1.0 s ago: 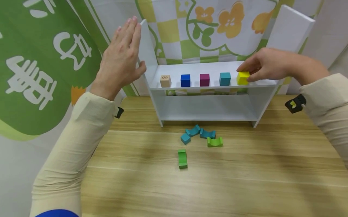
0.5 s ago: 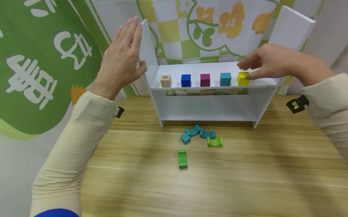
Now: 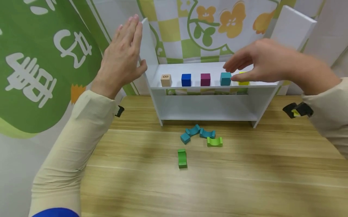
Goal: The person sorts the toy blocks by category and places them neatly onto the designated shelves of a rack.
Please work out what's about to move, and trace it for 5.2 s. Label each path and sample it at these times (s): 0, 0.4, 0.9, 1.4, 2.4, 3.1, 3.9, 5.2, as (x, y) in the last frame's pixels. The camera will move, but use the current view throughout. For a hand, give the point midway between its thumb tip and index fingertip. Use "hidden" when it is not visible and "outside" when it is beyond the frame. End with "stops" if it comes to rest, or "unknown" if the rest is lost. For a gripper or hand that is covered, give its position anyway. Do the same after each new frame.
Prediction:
teal cube block: (185, 138) (185, 138) (185, 138) (185, 138) (184, 137) (192, 136) (225, 115) (263, 76)
right hand: (222, 76) (205, 98) (189, 122) (186, 135) (180, 141) (185, 136) (219, 117) (257, 77)

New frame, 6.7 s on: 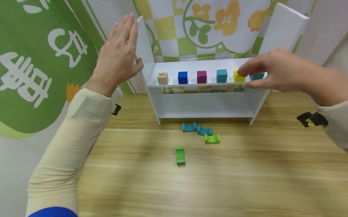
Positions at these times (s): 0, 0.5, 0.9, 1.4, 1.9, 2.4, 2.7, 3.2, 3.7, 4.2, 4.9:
lime green arch block: (212, 139) (212, 139) (212, 139) (212, 139) (212, 139) (210, 141) (205, 136) (189, 127) (174, 118) (170, 112) (169, 112)
right hand: (235, 83) (220, 112) (214, 128) (210, 136) (209, 139) (208, 137) (204, 135) (188, 128) (173, 117) (168, 112) (168, 111)

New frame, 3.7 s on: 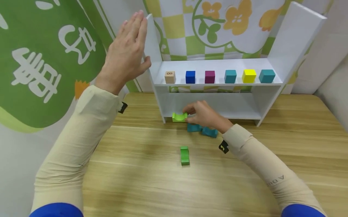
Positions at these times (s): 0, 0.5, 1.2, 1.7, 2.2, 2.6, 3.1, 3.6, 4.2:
lime green arch block: (180, 118) (176, 111) stops
teal arch block: (194, 128) (194, 128) (194, 128) (194, 128) (194, 128) (194, 128) (194, 128) (193, 127) (196, 112)
right hand: (179, 116) (174, 111) (174, 110) (187, 110) (195, 122) (195, 127) (193, 126) (192, 126) (196, 112)

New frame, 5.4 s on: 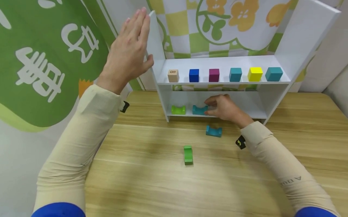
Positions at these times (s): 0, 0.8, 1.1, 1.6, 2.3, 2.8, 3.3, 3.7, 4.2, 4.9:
teal arch block: (214, 131) (214, 131) (214, 131) (214, 131) (218, 127) (223, 115) (223, 111) stops
right hand: (200, 109) (210, 121) (214, 127) (214, 131) (217, 127) (223, 114) (223, 110) (222, 110) (222, 110) (219, 110)

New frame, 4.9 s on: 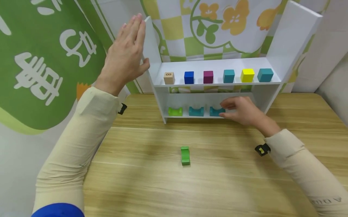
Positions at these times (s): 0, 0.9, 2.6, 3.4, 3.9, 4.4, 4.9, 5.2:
green arch block: (185, 156) (185, 156) (191, 147) (223, 132) (240, 117) (239, 112) stops
right hand: (215, 111) (194, 138) (192, 146) (223, 131) (239, 117) (239, 112) stops

